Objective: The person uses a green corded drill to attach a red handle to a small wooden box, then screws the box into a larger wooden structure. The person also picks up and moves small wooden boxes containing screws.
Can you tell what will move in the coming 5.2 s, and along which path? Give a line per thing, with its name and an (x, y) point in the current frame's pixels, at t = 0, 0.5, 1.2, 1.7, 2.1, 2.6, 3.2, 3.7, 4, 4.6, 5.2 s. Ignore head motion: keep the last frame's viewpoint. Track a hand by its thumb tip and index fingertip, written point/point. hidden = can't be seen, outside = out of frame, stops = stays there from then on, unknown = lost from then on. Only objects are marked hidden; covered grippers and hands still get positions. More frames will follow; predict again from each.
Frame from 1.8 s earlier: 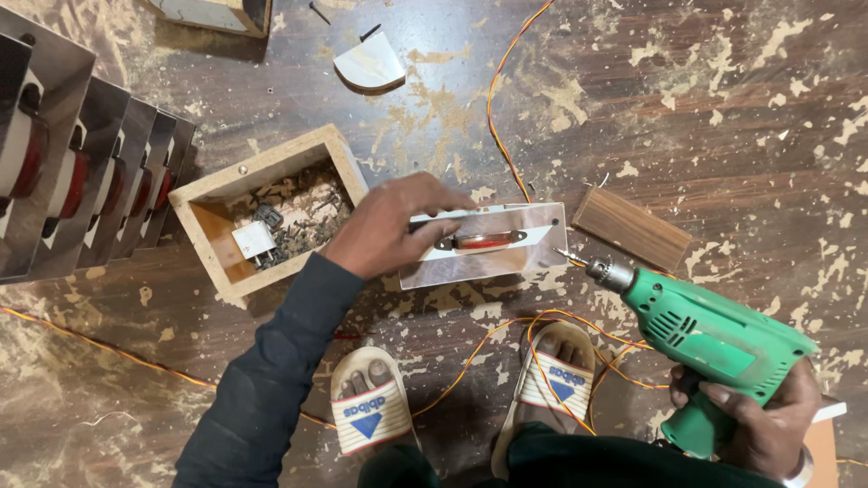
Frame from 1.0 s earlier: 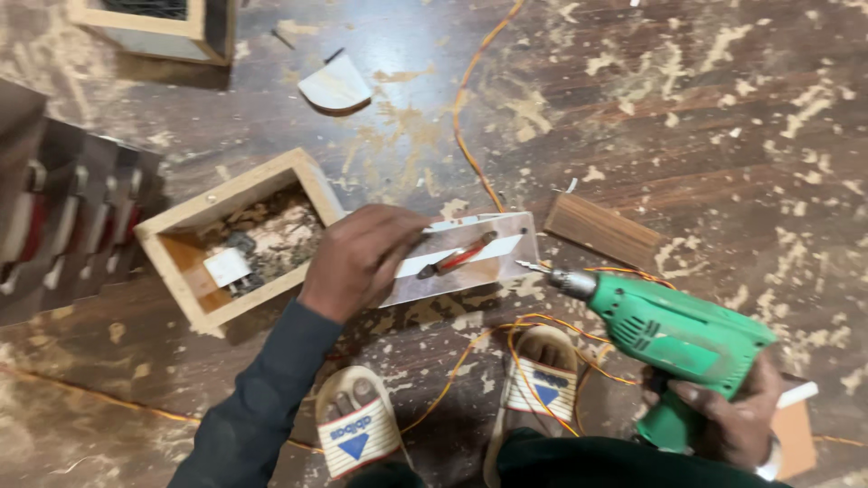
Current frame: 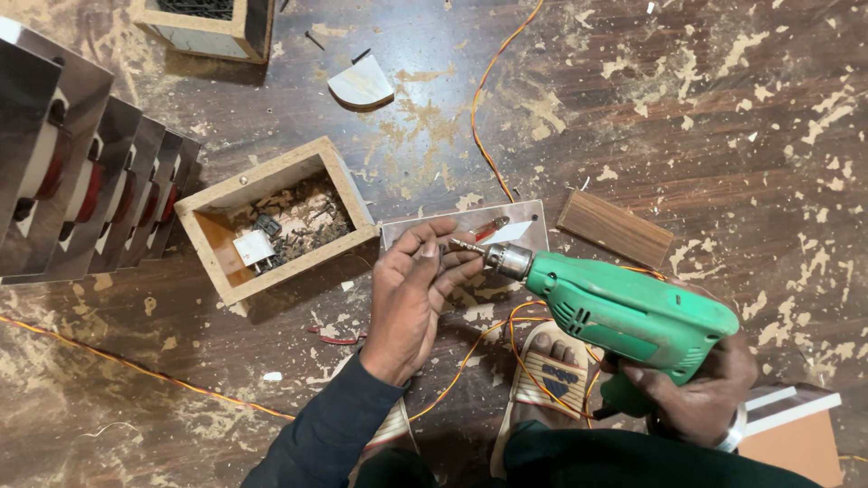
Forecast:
green corded drill: (624, 317) (625, 325) (628, 331) (661, 325) (724, 307) (708, 311) (683, 304) (688, 305) (701, 318) (718, 344) (711, 359)
red handle with black ends: (483, 232) (483, 232) (483, 232) (483, 232) (470, 235) stops
left hand: (437, 238)/(456, 226) (440, 254)/(442, 238) (441, 268)/(456, 269) (458, 269)/(477, 243) (454, 254)/(445, 230) (447, 257)/(446, 232) (450, 256)/(447, 235) (451, 258)/(443, 236) (499, 251)/(496, 219) (509, 252)/(514, 243) (504, 279)/(514, 269)
right hand: (631, 363)/(674, 294) (635, 371)/(677, 301) (646, 378)/(676, 304) (671, 381)/(703, 301) (714, 352)/(752, 305) (701, 354)/(753, 286) (683, 347)/(728, 272) (695, 348)/(729, 277) (702, 357)/(745, 306) (721, 388)/(761, 332) (720, 411)/(759, 340)

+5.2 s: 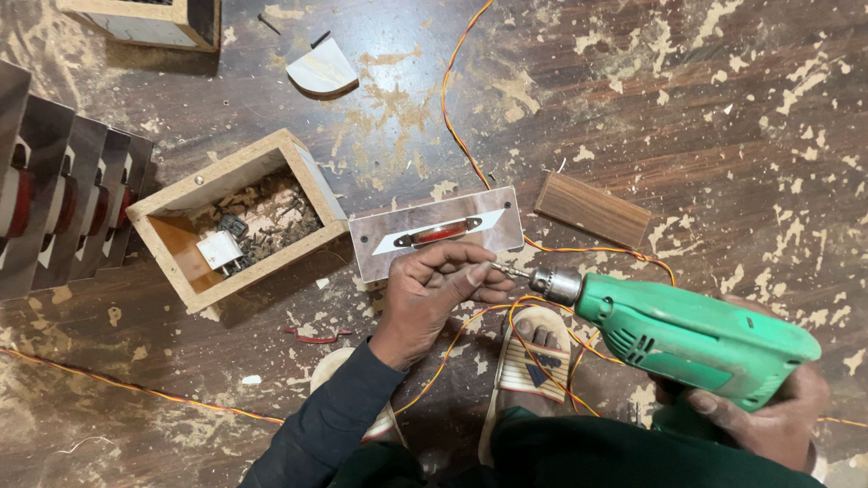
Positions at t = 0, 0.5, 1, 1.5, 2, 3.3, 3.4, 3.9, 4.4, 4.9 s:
green corded drill: (689, 339) (732, 360) (662, 273) (658, 262) (633, 245) (594, 279) (594, 286) (631, 258) (610, 266) (591, 286)
left hand: (479, 270)/(490, 259) (497, 287)/(509, 288) (490, 269)/(499, 225) (488, 268)/(499, 228) (429, 269)/(407, 242) (417, 264)/(424, 246) (418, 262)/(425, 246) (410, 266)/(383, 210) (302, 228)/(292, 195) (296, 230)/(290, 219)
right hand: (698, 390)/(735, 317) (738, 414)/(761, 331) (690, 320)/(711, 222) (702, 312)/(707, 209) (677, 291)/(649, 175) (660, 340)/(597, 237) (673, 337)/(596, 245) (667, 303)/(624, 218) (616, 320)/(658, 229) (603, 338)/(643, 251)

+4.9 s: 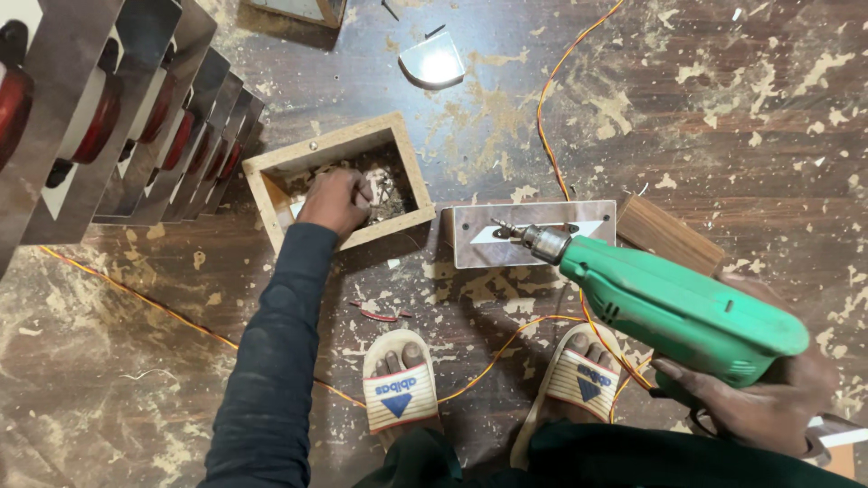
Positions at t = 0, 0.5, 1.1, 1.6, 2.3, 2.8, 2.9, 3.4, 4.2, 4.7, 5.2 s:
green corded drill: (671, 312) (645, 314) (666, 311) (723, 305) (700, 279) (661, 270) (655, 271) (618, 277) (577, 286) (721, 316) (608, 288)
red handle with black ends: (532, 230) (532, 230) (532, 230) (532, 230) (532, 230) (519, 232) (517, 232) (506, 234) (544, 228) (541, 234) (528, 248)
left hand: (367, 209)/(364, 198) (347, 208)/(353, 204) (457, 241)/(466, 226) (471, 215)/(488, 211) (480, 237)/(511, 236) (462, 264)/(512, 231) (461, 264)/(514, 231) (488, 276)/(478, 189) (491, 274)/(488, 206) (487, 270)/(482, 205) (468, 275)/(472, 211)
right hand: (676, 364)/(734, 286) (655, 363)/(697, 289) (672, 360)/(725, 277) (720, 364)/(778, 272) (737, 336)/(735, 230) (714, 327)/(688, 212) (713, 334)/(677, 222) (673, 332)/(629, 226) (669, 335)/(586, 252) (730, 346)/(724, 317) (617, 292)/(603, 282)

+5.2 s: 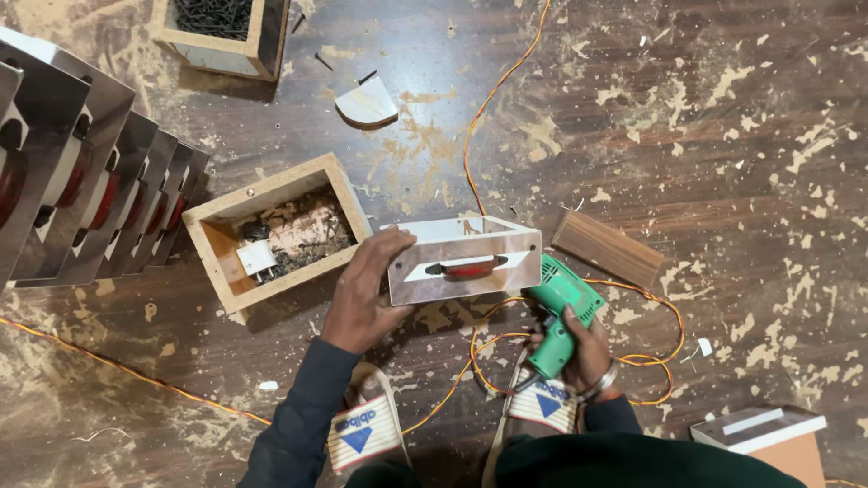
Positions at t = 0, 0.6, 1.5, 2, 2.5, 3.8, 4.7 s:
red handle with black ends: (467, 270) (501, 343) hidden hidden hidden hidden hidden
red handle with black ends: hidden hidden hidden hidden hidden (514, 38) (578, 55)
left hand: (419, 301)/(413, 240) (415, 365)/(403, 318) unknown
right hand: (570, 304)/(559, 296) (595, 326)/(598, 259) (497, 344)/(498, 285) (500, 343)/(497, 314) (485, 351)/(481, 327) (561, 11)/(542, 31) (637, 38)/(619, 61)

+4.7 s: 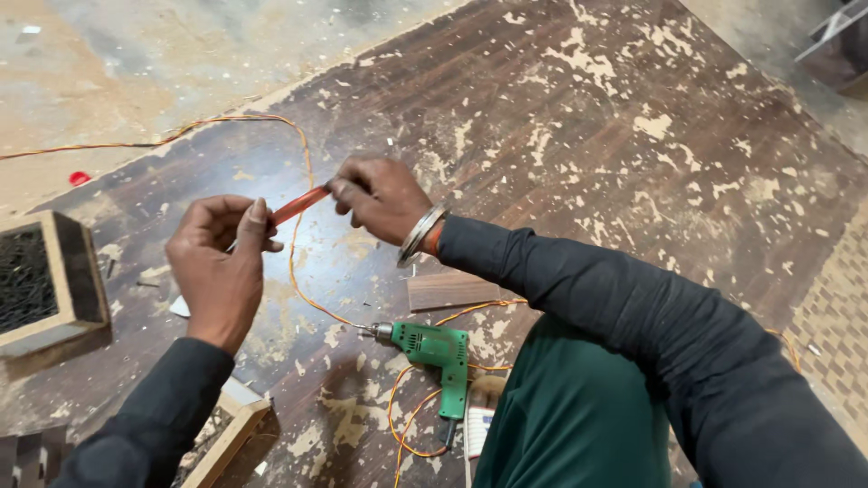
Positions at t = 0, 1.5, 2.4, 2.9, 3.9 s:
red handle with black ends: (298, 205) (298, 210) (295, 228) (309, 239) (309, 239)
left hand: (263, 209)/(256, 210) (259, 221)/(262, 226) (258, 223)/(251, 234) (272, 250)/(274, 242) (266, 253)/(273, 243)
right hand: (323, 180)/(329, 194) (321, 175)/(324, 192) (325, 213)/(331, 214) (332, 216)/(323, 217) (330, 222)/(320, 219)

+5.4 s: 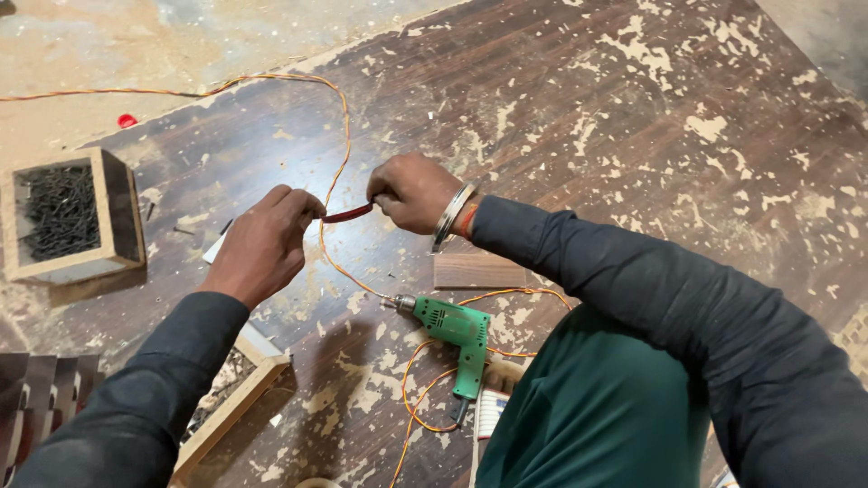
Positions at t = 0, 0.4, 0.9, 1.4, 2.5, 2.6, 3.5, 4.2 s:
small wooden drawer with glossy front: hidden hidden (697, 392) (601, 306) (353, 340) (355, 342) (365, 364) (380, 361)
red handle with black ends: (347, 214) (347, 219) (340, 256) (296, 309) (356, 356) (366, 356) (387, 377) (386, 372)
left hand: (306, 223)/(316, 214) (344, 230)/(341, 227) (341, 266)/(336, 265) (289, 333)/(292, 334) (306, 359)/(310, 358) (311, 360)/(313, 359) (344, 397)/(310, 354) (335, 390)/(326, 365)
right hand: (373, 197)/(363, 198) (388, 203)/(367, 176) (613, 323)/(637, 311) (611, 301)/(611, 274) (388, 360)/(397, 363) (386, 338)/(384, 323) (379, 345)/(374, 332) (471, 311)/(477, 301)

